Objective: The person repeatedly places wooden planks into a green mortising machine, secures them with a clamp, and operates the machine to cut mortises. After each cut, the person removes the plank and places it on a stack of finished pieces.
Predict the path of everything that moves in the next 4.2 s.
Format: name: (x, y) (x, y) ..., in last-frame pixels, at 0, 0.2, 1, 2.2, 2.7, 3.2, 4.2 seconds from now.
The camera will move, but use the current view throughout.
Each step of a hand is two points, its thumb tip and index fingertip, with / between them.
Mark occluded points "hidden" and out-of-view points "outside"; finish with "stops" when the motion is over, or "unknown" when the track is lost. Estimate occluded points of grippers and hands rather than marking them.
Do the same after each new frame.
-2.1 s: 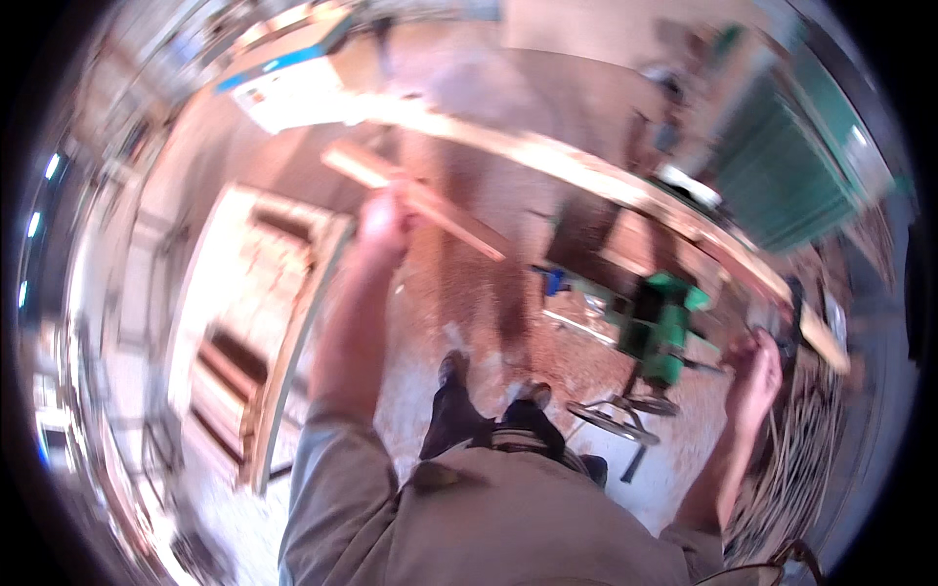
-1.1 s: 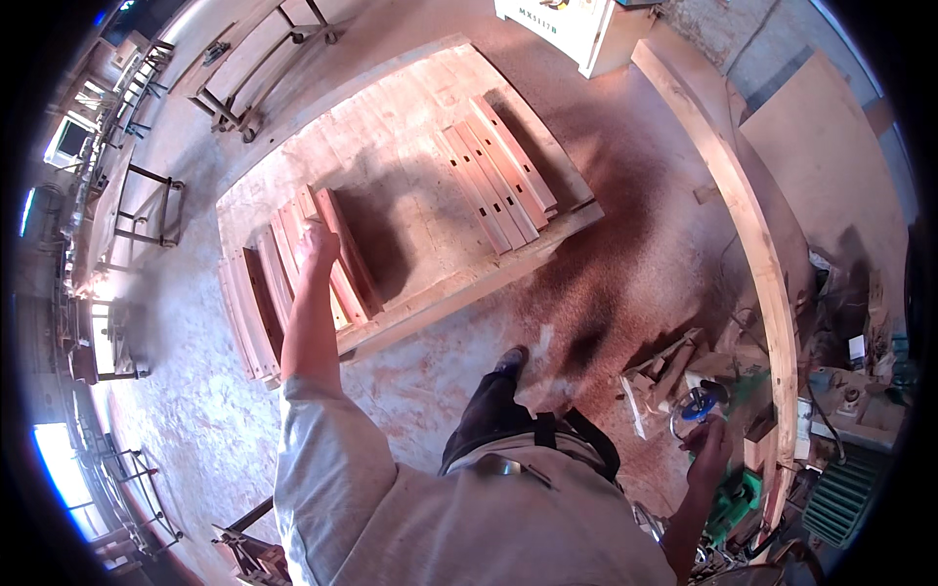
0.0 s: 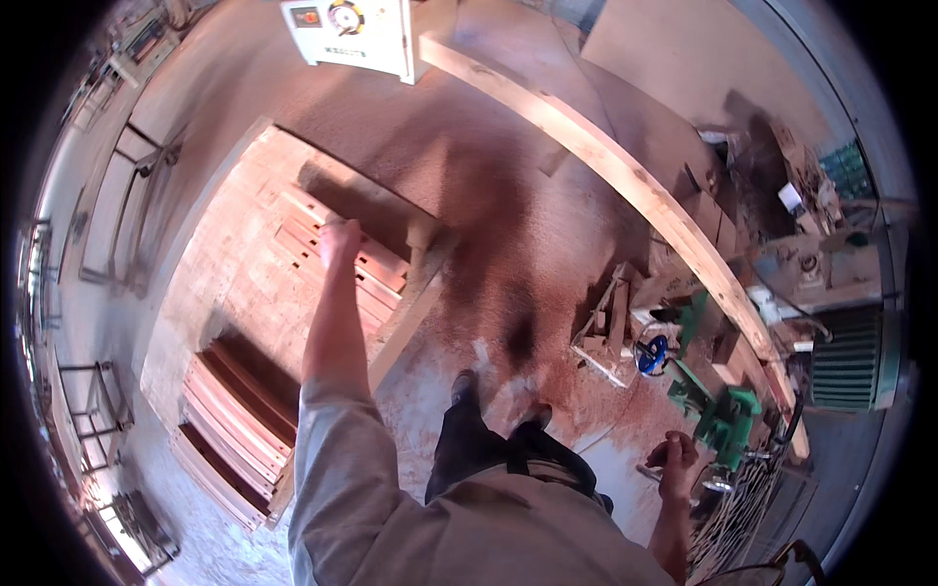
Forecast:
short reddish wooden plank: (344, 234) (366, 253) (660, 265) (740, 301) (725, 319) stops
metal air blow gun: hidden hidden (738, 449) (762, 440) (749, 451) (762, 457) (762, 457)
steel vise clamp lever: (735, 457) (735, 457) (735, 457) (735, 457) (735, 457) (735, 457) (729, 409)
left hand: (355, 220)/(350, 231) (364, 226)/(371, 236) (625, 210)/(613, 214) (719, 258)/(718, 265) (705, 267)/(708, 268) (702, 276)/(700, 280) (708, 297)/(700, 297)
right hand: (675, 436)/(666, 437) (699, 456)/(689, 455) (751, 469)/(752, 464) (763, 454)/(764, 444) (751, 459)/(755, 448) (768, 474)/(772, 466) (744, 405)/(728, 412)

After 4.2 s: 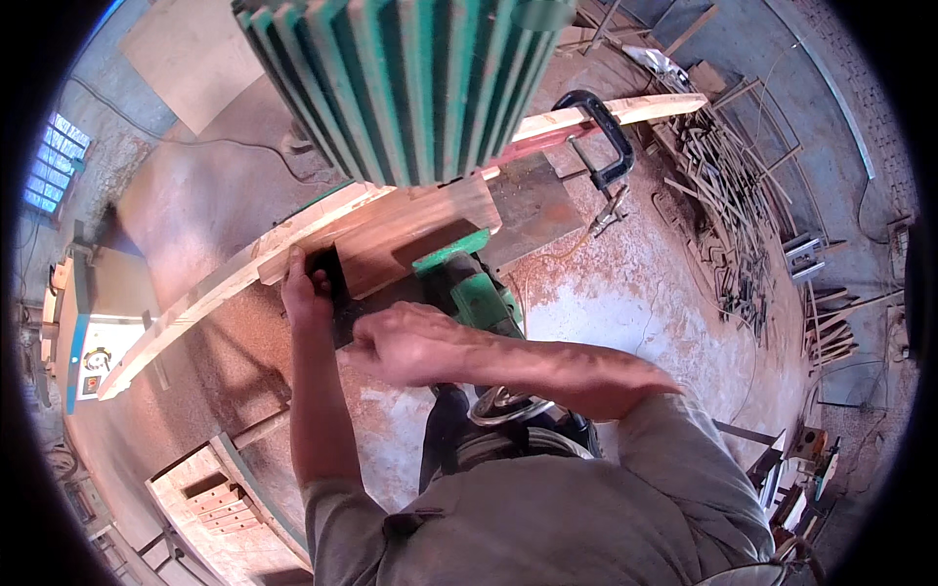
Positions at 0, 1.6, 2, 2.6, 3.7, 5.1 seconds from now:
short reddish wooden plank: (337, 234) (342, 227) (342, 226) (340, 227) (353, 215) (275, 282)
steel vise clamp lever: (384, 346) (430, 347) stops
long green feed lever with white grip: hidden hidden (869, 228) (800, 278) hidden hidden
green ribbed mortiser motor head: (403, 81) hidden (417, 74) (422, 81) (425, 52) (401, 49)
left hand: (297, 250)/(301, 252) (291, 244)/(302, 247) (292, 244)/(303, 247) (289, 246)/(300, 247) (310, 232)/(319, 236) (262, 316)/(233, 291)

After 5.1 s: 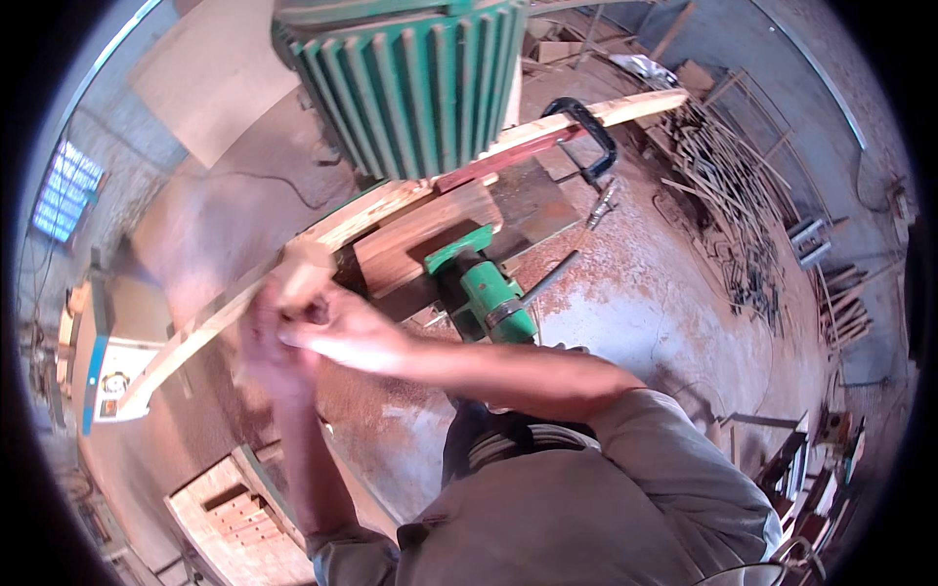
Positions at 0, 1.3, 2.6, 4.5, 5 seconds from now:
short reddish wooden plank: (303, 274) (320, 308) (334, 250) (360, 237) (356, 243)
left hand: (292, 306)/(266, 282) (228, 360)/(240, 348) (260, 279)/(267, 273) (300, 268)/(304, 267) (295, 273)/(300, 268)
right hand: (289, 338)/(286, 294) (602, 208)/(596, 201) (617, 204)/(606, 194) unknown

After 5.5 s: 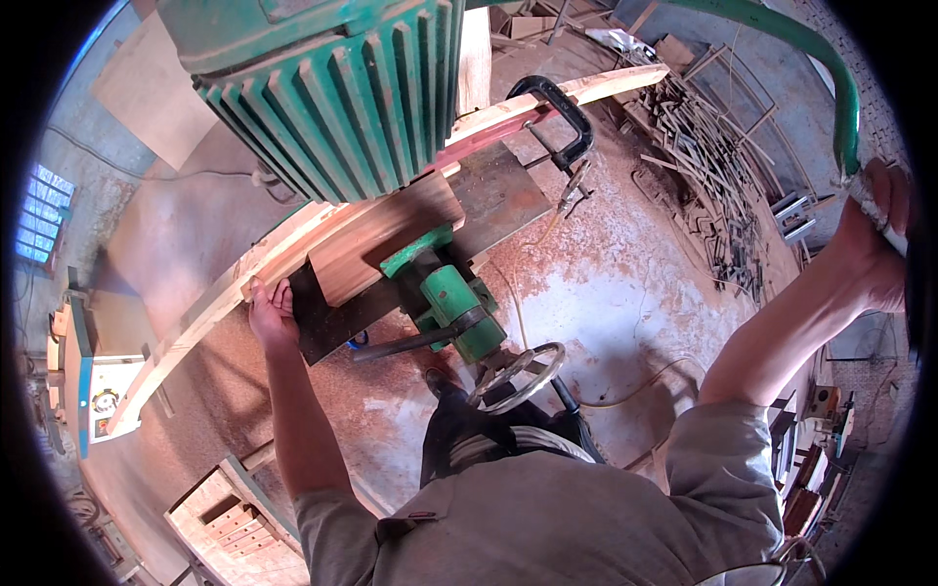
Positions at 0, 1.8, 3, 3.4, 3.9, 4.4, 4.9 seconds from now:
short reddish wooden plank: (317, 243) (319, 238) (278, 275) (222, 389) (313, 446) (290, 576) outside
long green feed lever with white grip: (847, 139) hidden hidden outside stops
green ribbed mortiser motor head: (330, 95) (340, 81) (327, 60) stops
left hand: (255, 281)/(261, 276) (291, 258)/(300, 252) (243, 302)/(249, 292) (190, 430)/(189, 403) (268, 459)/(273, 446) (274, 580)/(274, 584) outside

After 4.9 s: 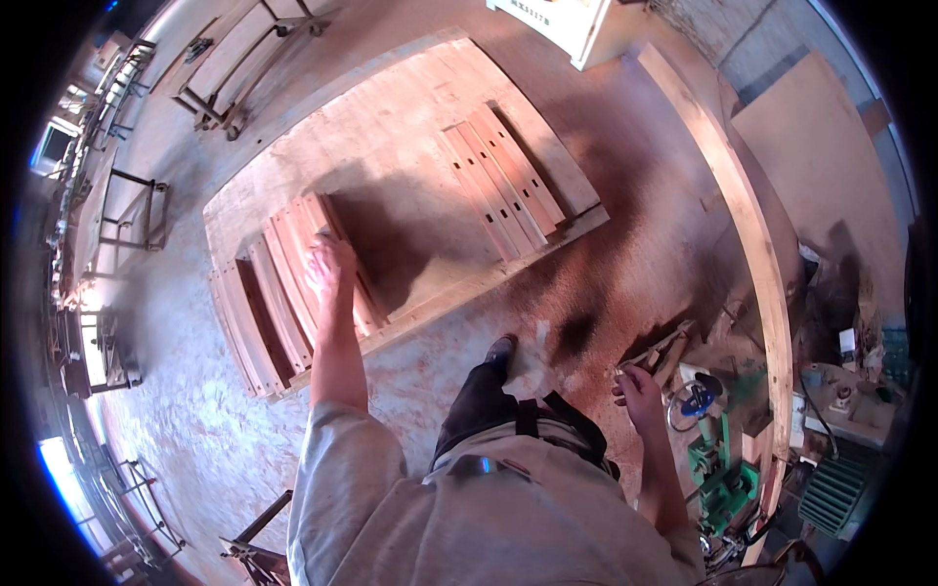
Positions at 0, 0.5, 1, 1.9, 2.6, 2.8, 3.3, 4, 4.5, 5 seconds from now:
short reddish wooden plank: (476, 198) (476, 198) (469, 198) (737, 462) (757, 357) (749, 354) (726, 332) (757, 338) (759, 341) (767, 362)
metal air blow gun: (727, 538) (727, 538) (727, 538) (727, 538) (727, 538) (727, 538) (738, 549) (746, 542) (757, 534) (741, 534)
left hand: (336, 241)/(321, 244) (467, 221)/(454, 221) (470, 225)/(474, 226) (730, 357)/(728, 351) (760, 300)/(760, 305) (756, 305)/(756, 305) (725, 302)/(724, 298) (766, 296)/(761, 295) (774, 295)/(768, 296) (779, 327)/(775, 325)
right hand: (622, 379)/(621, 371) (615, 394)/(617, 388) (624, 407)/(625, 401) (728, 496)/(732, 481) (711, 563)/(709, 560) (711, 553)/(709, 552) (728, 550)/(729, 548) (738, 542)/(733, 543) (753, 535)/(754, 530) (733, 540)/(735, 534)

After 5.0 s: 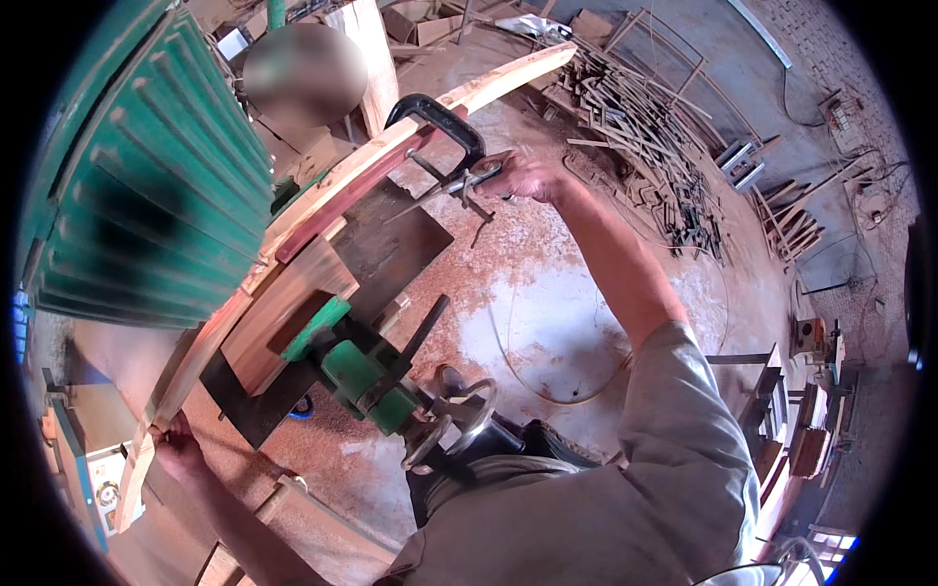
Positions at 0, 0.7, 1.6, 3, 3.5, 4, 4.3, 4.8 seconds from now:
short reddish wooden plank: (196, 356) (230, 324) (231, 329) (236, 319) stops
metal air blow gun: (469, 177) (475, 206) stops
steel vise clamp lever: (422, 331) (422, 331) (361, 372) (325, 419) stops
long green feed lever with white grip: (276, 13) hidden hidden hidden hidden (803, 95) (776, 157) (698, 255)
green ribbed mortiser motor head: (147, 198) (147, 198) (147, 198) hidden hidden (172, 208) (167, 218) (166, 224)
left hand: (155, 416)/(159, 411) (180, 380)/(181, 370) (197, 375)/(196, 371) (192, 372)/(195, 370) stops
right hand: (482, 194)/(477, 177) (532, 179)/(528, 166) (345, 322)/(336, 333) unknown

